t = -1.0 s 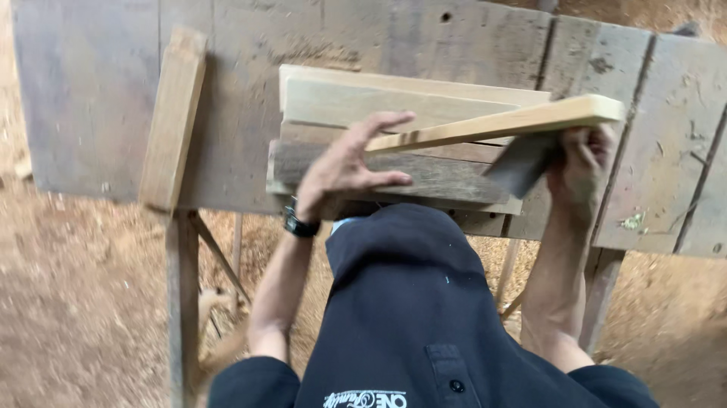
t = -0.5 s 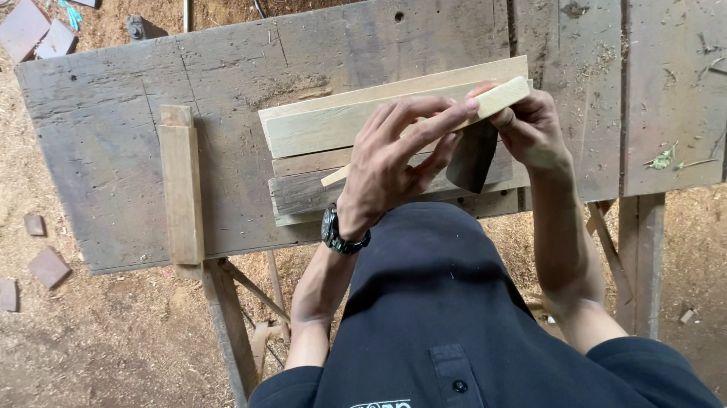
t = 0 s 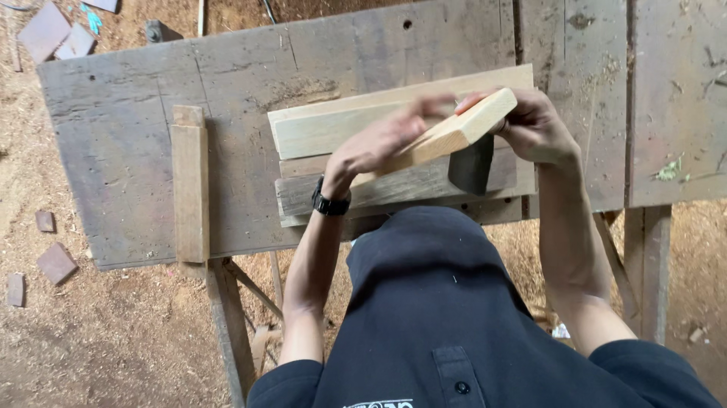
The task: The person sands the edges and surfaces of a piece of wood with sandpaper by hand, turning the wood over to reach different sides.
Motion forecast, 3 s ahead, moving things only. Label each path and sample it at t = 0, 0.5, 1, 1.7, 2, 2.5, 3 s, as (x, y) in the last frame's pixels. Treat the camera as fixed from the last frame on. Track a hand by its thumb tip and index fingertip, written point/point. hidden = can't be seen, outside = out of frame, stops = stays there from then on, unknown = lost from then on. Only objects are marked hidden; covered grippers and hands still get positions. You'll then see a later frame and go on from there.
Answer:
light wooden board: (437, 142) (422, 142) (426, 131) (421, 104) (426, 112) (420, 114) (403, 134)
dark sandpaper sheet: (471, 162) (489, 153) (537, 118) (506, 43) (496, 9) (480, 4) (423, 48)
left hand: (420, 136)/(446, 91) (439, 142)/(448, 96) (433, 84)/(441, 83) (423, 18)/(435, 65) (433, 21)/(449, 62) (418, 21)/(429, 77) (398, 62)/(403, 61)
right hand: (490, 123)/(476, 114) (525, 126)/(534, 85) (572, 102)/(577, 101) (477, 95)/(461, 69) (474, 74)/(460, 45) (466, 66)/(457, 34) (417, 92)/(406, 67)

